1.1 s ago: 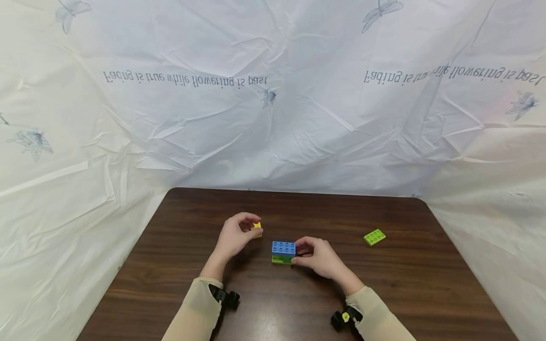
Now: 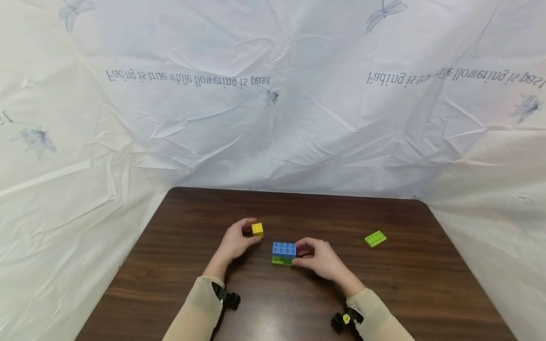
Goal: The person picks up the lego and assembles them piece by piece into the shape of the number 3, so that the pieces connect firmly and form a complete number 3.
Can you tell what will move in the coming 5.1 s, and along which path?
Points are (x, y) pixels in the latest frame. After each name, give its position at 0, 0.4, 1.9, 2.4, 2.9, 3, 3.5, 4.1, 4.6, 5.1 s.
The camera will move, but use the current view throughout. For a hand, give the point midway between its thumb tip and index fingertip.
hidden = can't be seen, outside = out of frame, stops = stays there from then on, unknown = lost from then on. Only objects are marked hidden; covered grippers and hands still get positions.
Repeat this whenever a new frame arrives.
yellow square lego brick: (258, 229) (258, 231) (264, 229) (268, 226) (277, 230) (279, 231) (285, 237) (290, 241) stops
left hand: (258, 231) (258, 233) (263, 229) (268, 228) (277, 232) (279, 234) (287, 240) (290, 242) stops

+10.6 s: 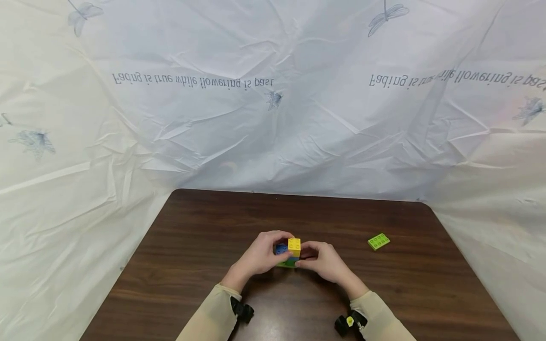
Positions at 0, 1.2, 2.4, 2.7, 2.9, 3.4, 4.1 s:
left hand: (296, 249) (296, 248) (280, 251) stops

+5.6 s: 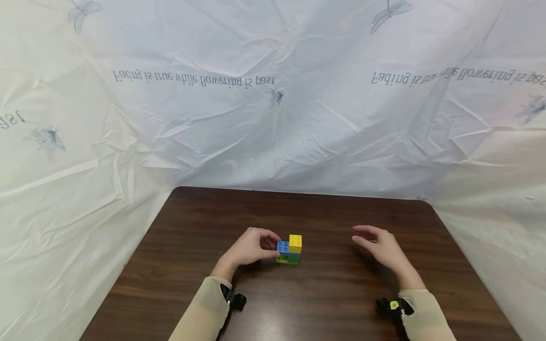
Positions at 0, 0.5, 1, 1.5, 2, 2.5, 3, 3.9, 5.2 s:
flat lime green lego plate: (379, 239) (379, 239) (378, 239) (377, 239) (375, 239) (374, 239) (374, 240) (371, 236) (331, 223)
right hand: (357, 234) (379, 232) (388, 235) (387, 238) (386, 241) (386, 242) (386, 244) (383, 243) (343, 229)

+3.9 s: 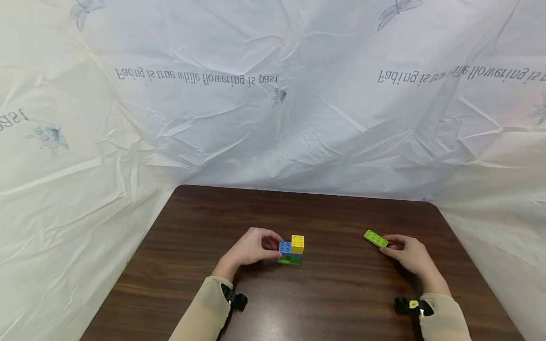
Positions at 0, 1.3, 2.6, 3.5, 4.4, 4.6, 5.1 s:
flat lime green lego plate: (375, 239) (335, 225) (307, 226) (295, 234) stops
right hand: (387, 246) (346, 231) (317, 232) (304, 238) stops

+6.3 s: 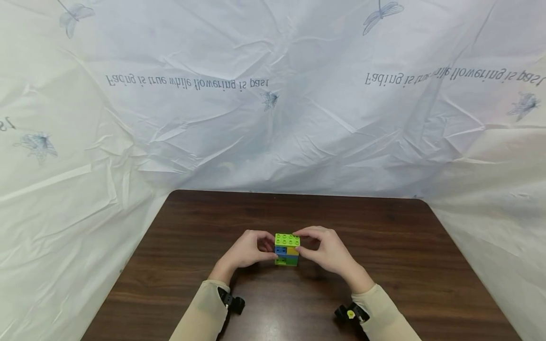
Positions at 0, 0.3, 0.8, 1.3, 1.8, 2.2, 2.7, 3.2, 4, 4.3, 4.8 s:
right hand: (295, 245) (295, 244) (296, 244) (296, 245) (298, 242) (299, 256) (298, 257) (298, 257) (299, 255) stops

